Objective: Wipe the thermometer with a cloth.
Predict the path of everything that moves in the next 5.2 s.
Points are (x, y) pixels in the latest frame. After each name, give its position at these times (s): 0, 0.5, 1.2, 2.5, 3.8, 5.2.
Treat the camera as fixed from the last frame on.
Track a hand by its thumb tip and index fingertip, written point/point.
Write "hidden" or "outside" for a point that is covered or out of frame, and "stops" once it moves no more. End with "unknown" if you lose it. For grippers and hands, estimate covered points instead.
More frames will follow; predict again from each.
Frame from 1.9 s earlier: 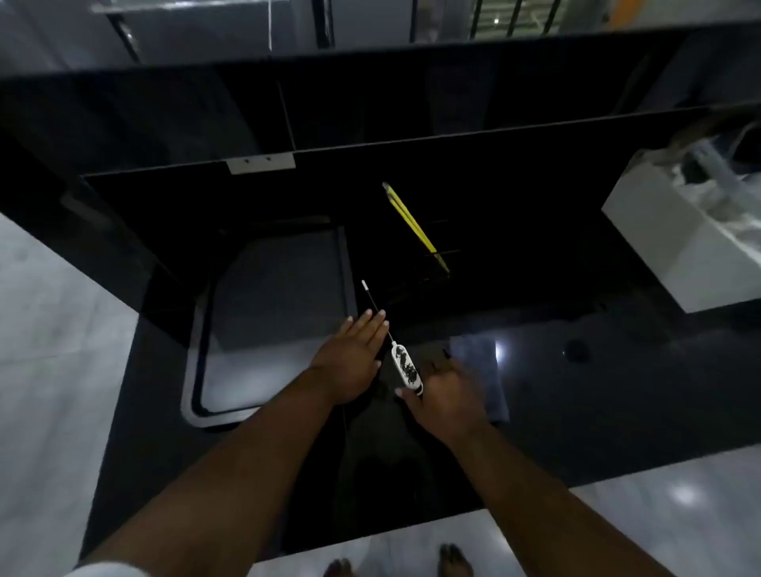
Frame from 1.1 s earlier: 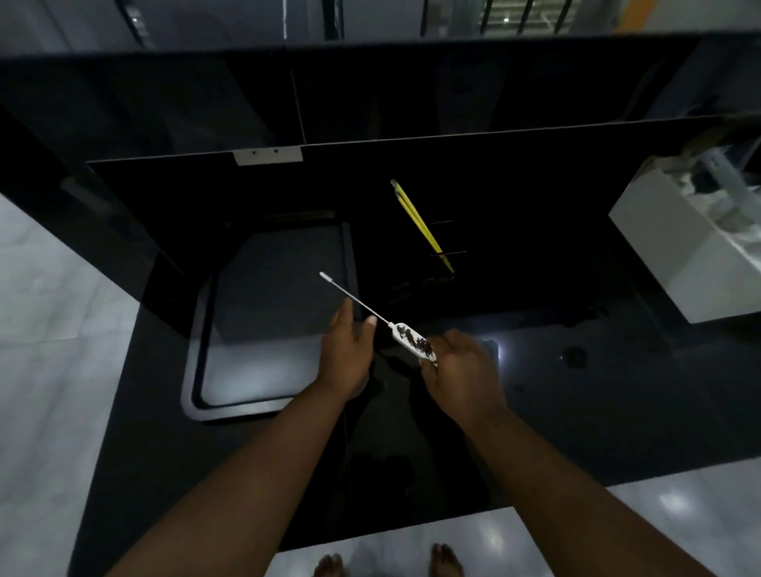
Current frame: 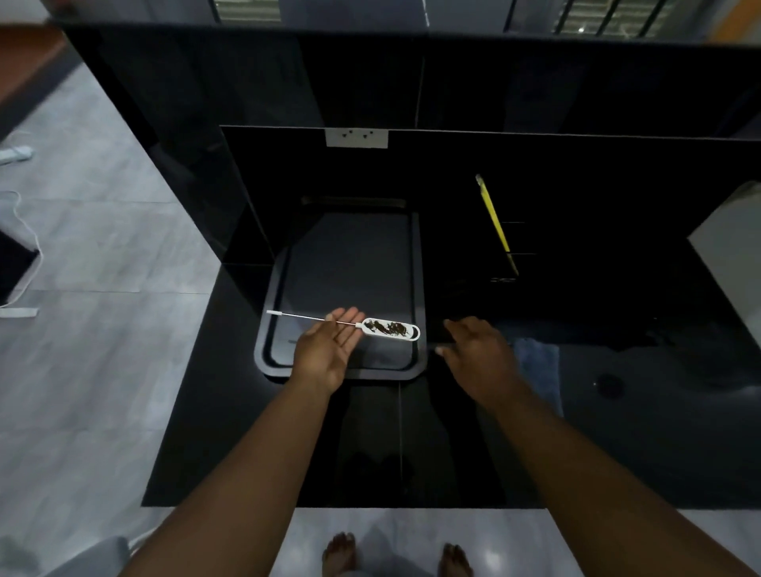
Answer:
white digital probe thermometer: (371, 326) (280, 344) (339, 345) (291, 349) (241, 360) (271, 349)
blue cloth: (537, 371) (397, 351) (420, 358) (249, 366) (129, 396) (148, 347)
left hand: (332, 318)/(347, 312) (238, 345)/(249, 336) (301, 344)/(310, 335) (249, 356)/(259, 346) (202, 356)/(211, 356) (227, 345)/(239, 346)
right hand: (445, 357)/(453, 330) (416, 376)/(430, 353) (457, 362)/(439, 337) (336, 363)/(317, 339) (289, 367)/(260, 344) (326, 336)/(284, 305)

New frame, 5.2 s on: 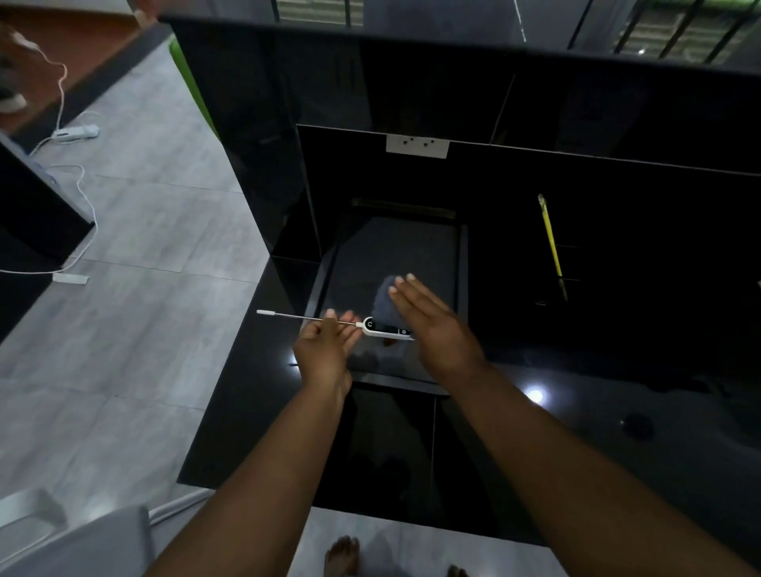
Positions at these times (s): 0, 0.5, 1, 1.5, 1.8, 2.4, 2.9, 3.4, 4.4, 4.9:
white digital probe thermometer: (370, 325) (359, 322) (360, 322) (346, 323) (362, 320) (364, 324) (365, 322) (354, 323) (372, 323) (372, 325)
blue cloth: (388, 302) (417, 320) (408, 320) (370, 334) (412, 323) (384, 332) (383, 321) (374, 334) (400, 333) (393, 338)
left hand: (331, 311)/(341, 315) (318, 309)/(326, 314) (323, 307)/(328, 318) (331, 307)/(338, 320) (326, 304)/(332, 317) (347, 306)/(359, 309) (333, 314)/(338, 310) (338, 316)/(345, 314) (338, 315)/(343, 313) (362, 315)/(370, 324)
right hand: (430, 324)/(396, 286) (445, 334)/(424, 307) (439, 343)/(411, 318) (396, 355)/(367, 332) (441, 343)/(415, 318) (418, 360)/(382, 319) (425, 345)/(388, 320) (397, 351)/(374, 332) (436, 349)/(404, 316) (416, 364)/(394, 326)

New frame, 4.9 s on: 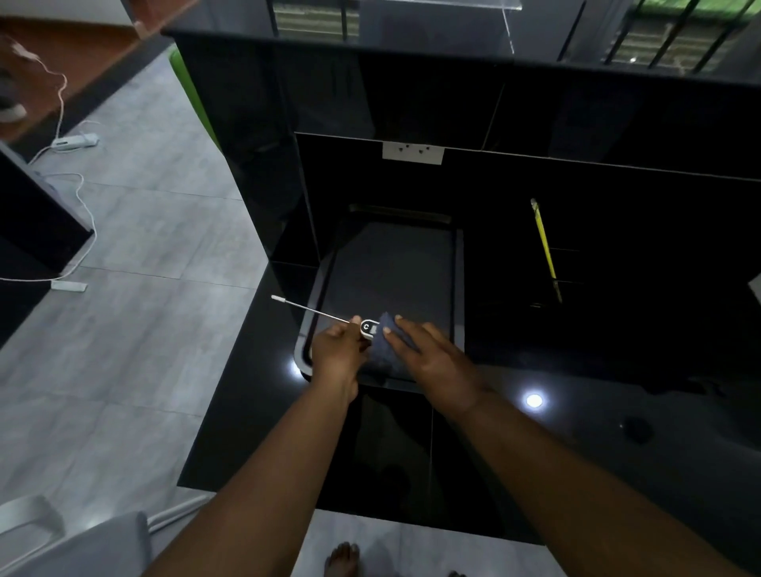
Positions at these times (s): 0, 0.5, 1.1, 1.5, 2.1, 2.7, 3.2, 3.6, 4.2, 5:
white digital probe thermometer: (367, 328) (354, 324) (353, 328) (364, 332) (374, 338) (375, 348) (355, 342) (356, 345) (365, 346) (353, 341)
blue cloth: (388, 340) (390, 339) (408, 325) (408, 322) (422, 343) (402, 359) (427, 348) (423, 359) (387, 360) (418, 357)
left hand: (358, 318)/(366, 327) (361, 323)/(360, 326) (365, 341)/(360, 326) (336, 352)/(344, 325) (360, 347)/(365, 329) (359, 360)/(368, 340) (343, 356)/(345, 336) (348, 353)/(349, 335) (356, 357)/(359, 336) (350, 349)/(347, 332)
right hand: (411, 365)/(389, 328) (415, 354)/(393, 330) (446, 359)/(414, 318) (414, 314)/(404, 291) (429, 354)/(404, 330) (413, 363)/(392, 338) (447, 349)/(420, 327) (431, 359)/(404, 340) (397, 360)/(377, 342) (421, 354)/(398, 333)

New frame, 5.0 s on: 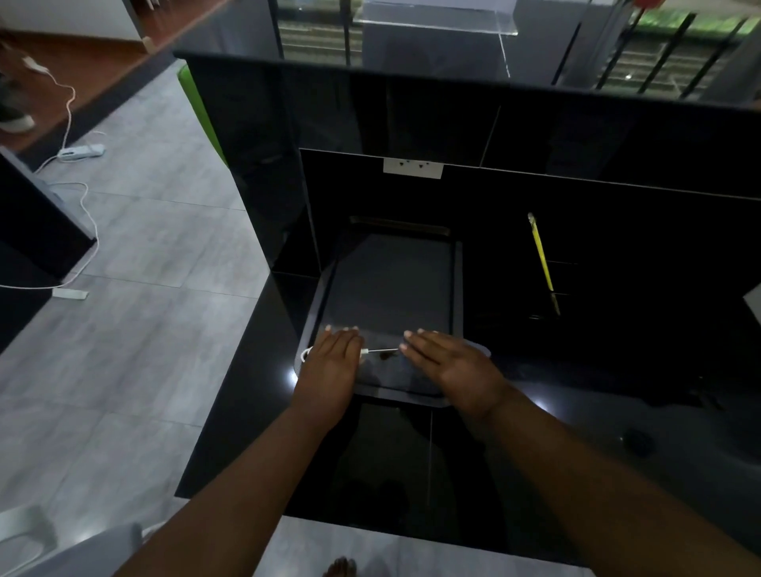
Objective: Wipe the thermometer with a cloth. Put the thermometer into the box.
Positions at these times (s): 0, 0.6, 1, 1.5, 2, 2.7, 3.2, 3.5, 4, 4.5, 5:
white digital probe thermometer: (364, 351) (360, 352) (397, 342) (384, 333) (470, 365) (600, 393) stops
blue cloth: (428, 369) (464, 332) (499, 336) (445, 346) (538, 378) (676, 421) stops
white drawer: hidden hidden hidden hidden hidden hidden hidden (672, 518) (672, 518) (563, 487) (434, 487)
left hand: (359, 359)/(357, 341) (354, 373)/(352, 356) (402, 354)/(388, 340) (396, 350)/(374, 331) (458, 396)/(447, 365) (561, 452)/(544, 396) (566, 447)/(551, 390) (563, 442)/(542, 387) (539, 431)/(524, 381) (523, 431)/(499, 372) (421, 445)/(399, 390)
right hand: (429, 366)/(407, 344) (502, 352)/(468, 315) (504, 340)/(499, 321) (437, 372)/(448, 345) (509, 406)/(519, 373) (595, 447)/(605, 412) (600, 435)/(621, 399) (629, 443)/(638, 409) (575, 512)/(562, 512) (573, 434)/(550, 428) (488, 450)/(452, 445)

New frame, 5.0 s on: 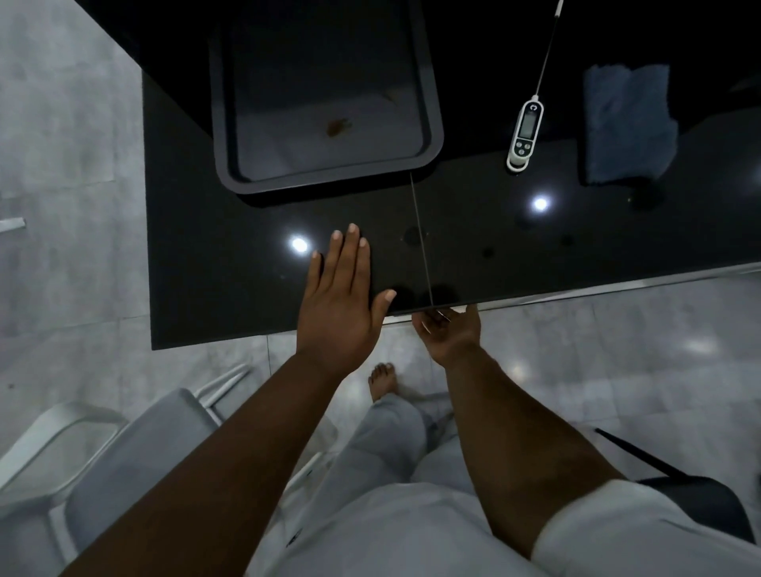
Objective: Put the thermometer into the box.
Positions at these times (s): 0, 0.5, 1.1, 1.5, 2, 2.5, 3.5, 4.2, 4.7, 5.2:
white drawer: (404, 319) (401, 360) (435, 443) stops
clear plastic blister box: hidden (386, 355) (386, 355) (386, 355) (416, 394) (393, 403) (394, 412) (415, 377) (430, 360) (428, 361)
white cardboard backing card: hidden (385, 366) (385, 366) (385, 366) (413, 404) (392, 412) (399, 425) (427, 406) (447, 394) (443, 382)
left hand: (388, 287)/(359, 241) (364, 305)/(343, 265) (366, 317)/(348, 274) (387, 341)/(369, 296) (401, 345)/(383, 299) (377, 360)/(360, 319) (380, 452)/(372, 393) (388, 386)/(379, 333) (399, 364)/(390, 309) (409, 373)/(406, 307)
right hand: (468, 295)/(434, 300) (442, 383)/(413, 384) (340, 453)/(338, 457) (436, 400)/(444, 371) (457, 413)/(450, 377) (420, 430)/(425, 384) (426, 468)/(428, 402) (450, 387)/(454, 324) (464, 336)/(464, 325) (450, 335)/(452, 332)

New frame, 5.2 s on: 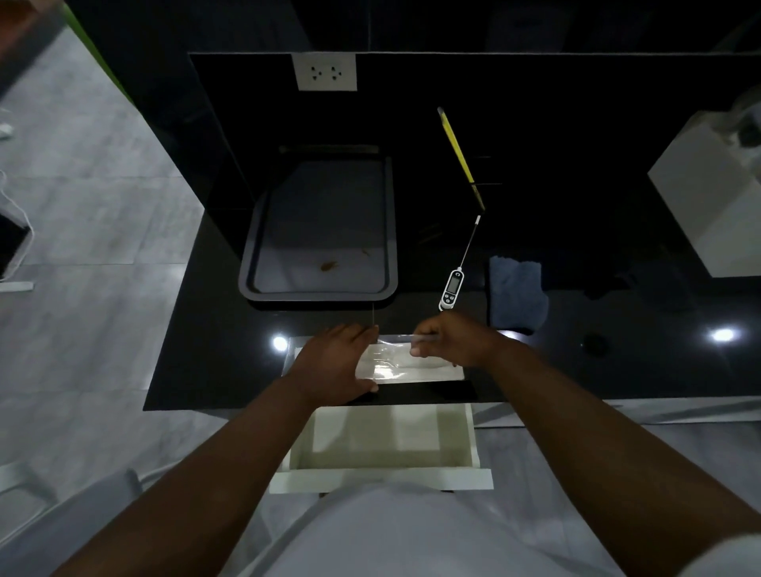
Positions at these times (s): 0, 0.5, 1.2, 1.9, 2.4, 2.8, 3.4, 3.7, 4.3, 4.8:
white digital probe thermometer: (457, 276) (487, 265) (482, 273) (420, 306) (418, 335) (423, 338) (417, 334) (408, 330) (371, 307) (369, 312)
clear plastic blister box: (380, 349) (385, 323) (369, 305) (378, 312) (390, 321) (389, 321) (386, 321) (389, 318) (346, 306) (341, 313)
white cardboard backing card: (392, 366) (409, 351) (409, 351) (409, 351) (409, 351) (409, 351) (409, 351) (409, 351) (396, 346) (421, 364)
left hand: (376, 386)/(375, 326) (379, 368)/(375, 304) (364, 340)/(360, 286) (367, 347)/(372, 298) (380, 353)/(385, 308) (383, 353)/(385, 309) (379, 353)/(382, 308) (380, 356)/(386, 310) (348, 337)/(354, 288) (347, 333)/(353, 298)
right hand: (412, 351)/(415, 350) (456, 273)/(484, 281) (494, 297)/(488, 283) (439, 332)/(423, 310) (442, 337)/(421, 322) (436, 347)/(424, 339) (438, 357)/(416, 325) (435, 355)/(406, 327) (433, 362)/(431, 324) (454, 385)/(444, 377)

